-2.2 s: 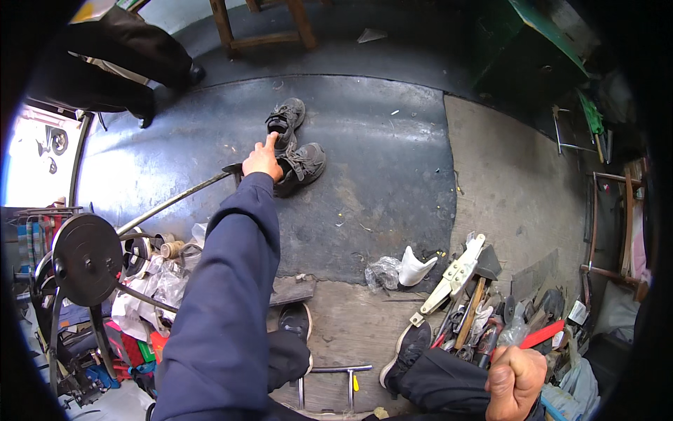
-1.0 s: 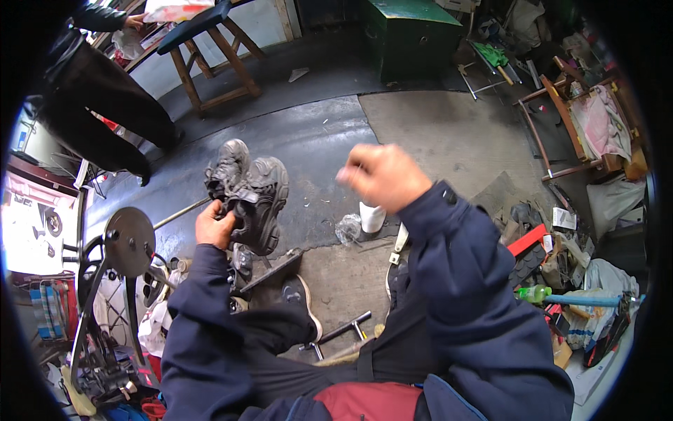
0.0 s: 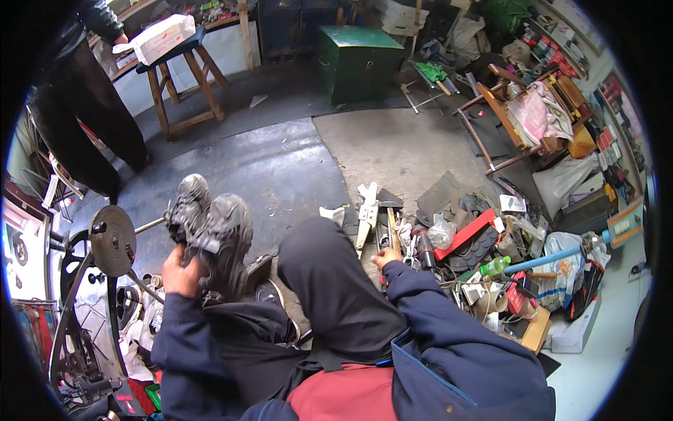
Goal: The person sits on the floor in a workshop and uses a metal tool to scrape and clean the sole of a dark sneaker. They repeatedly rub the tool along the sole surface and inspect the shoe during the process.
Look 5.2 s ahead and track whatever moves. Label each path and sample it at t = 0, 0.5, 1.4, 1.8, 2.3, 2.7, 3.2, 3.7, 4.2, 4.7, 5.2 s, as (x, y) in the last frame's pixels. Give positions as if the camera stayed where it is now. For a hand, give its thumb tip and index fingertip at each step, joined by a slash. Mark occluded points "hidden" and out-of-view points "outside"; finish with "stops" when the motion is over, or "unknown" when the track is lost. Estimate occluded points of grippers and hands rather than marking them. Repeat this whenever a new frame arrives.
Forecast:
dark gray sneaker: (188, 210) (186, 237) (216, 266) (210, 267) (191, 280) (207, 293) (210, 285) (209, 278) (215, 271) stops
dark gray sneaker: (225, 242) (219, 268) (245, 271) (250, 276) (250, 276) hidden hidden hidden hidden hidden hidden
left hand: (194, 257)/(192, 257) (194, 281)/(194, 277) (236, 274)/(224, 277) (221, 280)/(214, 284) (185, 323)/(172, 312) (180, 314)/(174, 299) (211, 307)/(195, 302) (200, 317)/(196, 321) (204, 318)/(190, 306) (200, 319)/(186, 302) (203, 316)/(194, 302)
right hand: (369, 256)/(379, 254) (359, 255)/(370, 255) (321, 136)/(308, 117) (191, 257)/(182, 244) (193, 202)/(200, 230) (211, 269)/(205, 280) (220, 278)/(220, 265) (223, 262)/(214, 268) (223, 259)/(214, 262) (220, 259)/(212, 263) (224, 261)/(226, 256)

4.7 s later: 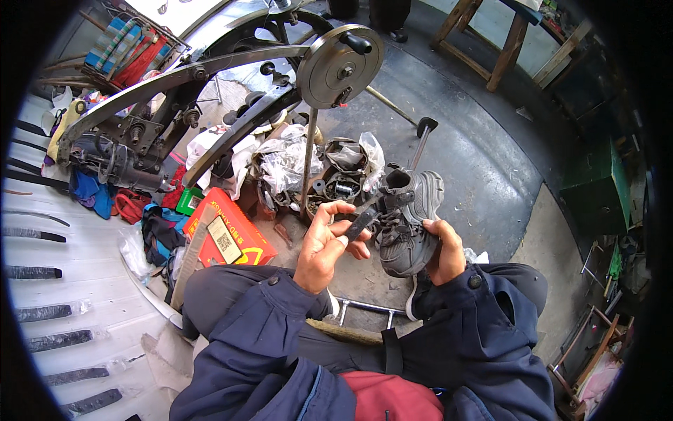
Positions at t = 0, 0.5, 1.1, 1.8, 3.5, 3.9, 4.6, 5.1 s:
dark gray sneaker: (408, 222) (406, 222) (388, 228) (395, 226) (403, 227) (394, 223) (398, 223) (403, 225)
left hand: (345, 240)/(350, 209) (353, 242)/(361, 221) (367, 240)/(372, 233) (377, 236)/(361, 225) (371, 238)/(372, 235) (373, 231)/(367, 234) stops
right hand: (428, 223)/(410, 207) (423, 224)/(415, 208) (390, 245)/(403, 210) (403, 232)/(406, 209) (417, 218)/(412, 204) (399, 233)/(414, 202) (405, 227)/(420, 198) (415, 216)/(411, 203)

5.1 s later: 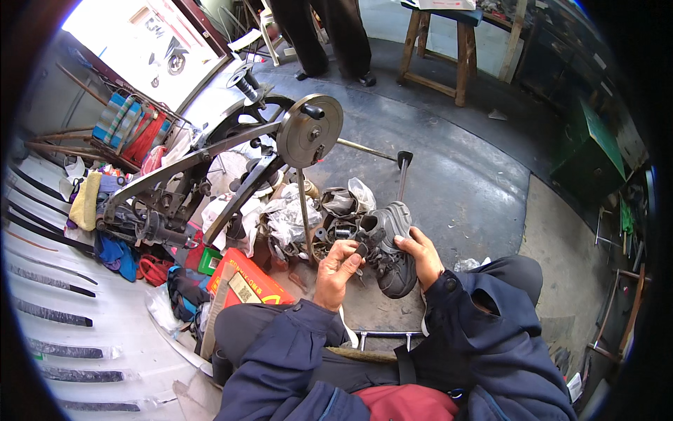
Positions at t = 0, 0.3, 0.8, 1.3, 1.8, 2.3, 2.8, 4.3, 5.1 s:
dark gray sneaker: (389, 248) (386, 248) (391, 250) (393, 249) (395, 251) (393, 253) (387, 259) (386, 258) (385, 267)
left hand: (359, 256)/(360, 260) (364, 257)/(364, 262) (369, 258)/(368, 262) (375, 253)/(368, 255) (370, 254)/(369, 257) (373, 255)/(370, 259) (355, 267)/(353, 273) (239, 306)/(227, 305) (254, 288)/(236, 287)
right hand: (398, 238)/(395, 229) (392, 246)/(400, 228) (401, 240)/(406, 229) (402, 249)/(415, 222) (406, 243)/(415, 225) (409, 238)/(401, 229) (402, 248)/(401, 235) (391, 251)/(404, 239) (386, 257)/(395, 247)

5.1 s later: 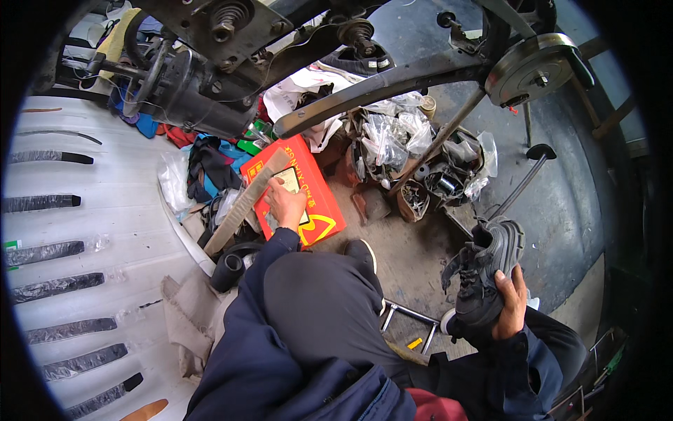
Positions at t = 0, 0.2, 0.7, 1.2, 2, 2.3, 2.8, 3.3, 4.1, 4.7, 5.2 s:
dark gray sneaker: (487, 274) (488, 272) (498, 263) (495, 266) (467, 265) (454, 301) (447, 304) (428, 275) (421, 290) (448, 280) (446, 278)
flat metal blade: hidden hidden hidden hidden (271, 227) (271, 227) (271, 227) (271, 227) (271, 227) (281, 226) (247, 235)
left hand: (302, 191)/(280, 182) (301, 191)/(279, 182) (304, 174)/(301, 166) (460, 288)/(438, 281) (438, 284)/(450, 267) (442, 304)/(448, 288) (459, 295)/(460, 282) (454, 285)/(451, 274) (177, 219)/(182, 209) (299, 234)/(280, 237) (281, 241)/(269, 244)
right hand: (502, 273)/(503, 254) (503, 274)/(503, 253) (513, 268)/(513, 248) (509, 283)/(515, 243) (502, 267)/(515, 238) (463, 306)/(463, 275) (457, 293)/(456, 287) (448, 294)/(453, 261) (443, 279)/(442, 276) (464, 289)/(463, 278) (447, 292)/(456, 281)

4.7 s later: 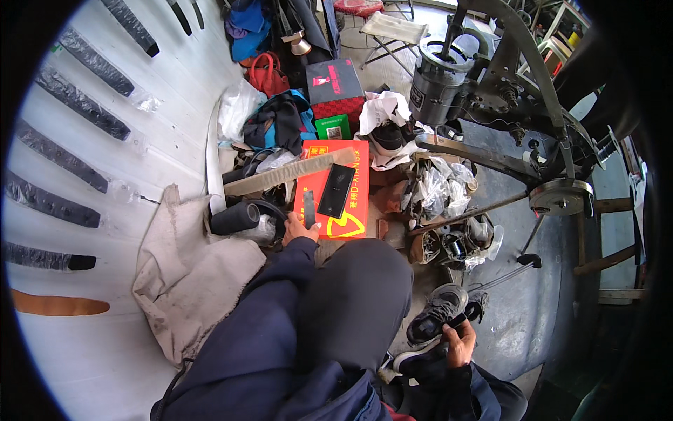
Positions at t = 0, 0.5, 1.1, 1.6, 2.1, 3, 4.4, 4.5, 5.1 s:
dark gray sneaker: (435, 316) (437, 312) (441, 318) (452, 320) (455, 315) (451, 309) (434, 336) (437, 335) (444, 344)
flat metal blade: (309, 208) (304, 194) (286, 144) (491, 308) (478, 286) (461, 309) (493, 328) (484, 339) (500, 335)
left hand: (318, 225)/(298, 218) (293, 223)/(280, 219) (260, 167)/(270, 167) (463, 319)/(467, 316) (454, 297)/(452, 297) (454, 296)/(453, 305) (464, 320)/(461, 321) (464, 319)/(461, 322) (465, 321)/(460, 331)
right hand: (446, 327)/(447, 319) (434, 323)/(441, 318) (438, 321)/(445, 310) (447, 323)/(452, 311) (456, 322)/(463, 310) (464, 317)/(467, 308) (498, 319)/(483, 326) (512, 322)/(494, 325) (509, 321)/(494, 324)

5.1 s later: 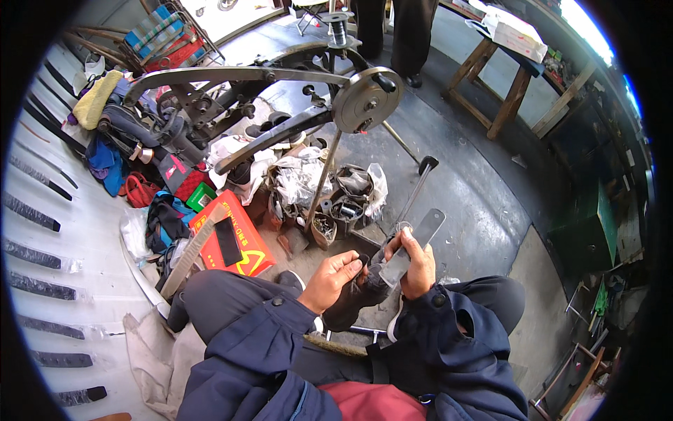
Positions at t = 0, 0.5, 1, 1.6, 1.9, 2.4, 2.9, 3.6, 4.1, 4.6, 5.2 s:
dark gray sneaker: (360, 293) (372, 279) (356, 286) (357, 293) (359, 295) (358, 294) (352, 288) (357, 276) stops
flat metal blade: (412, 247) (409, 249) (410, 244) (412, 243) (411, 244) (411, 242) (387, 249) (383, 254) stops
left hand: (361, 263)/(367, 273) (375, 259)/(376, 265) (367, 262)/(373, 268) (359, 266)/(366, 270) (357, 267)/(365, 272) (358, 266)/(363, 274) (353, 260)/(353, 256) (355, 268)/(353, 268) stops
right hand: (407, 231)/(397, 244) (395, 243)/(393, 247) (406, 234)/(395, 250) (402, 233)/(383, 247) (396, 236)/(380, 248) (396, 235)/(378, 247) (365, 256)/(362, 262) (364, 270)/(363, 272) stops

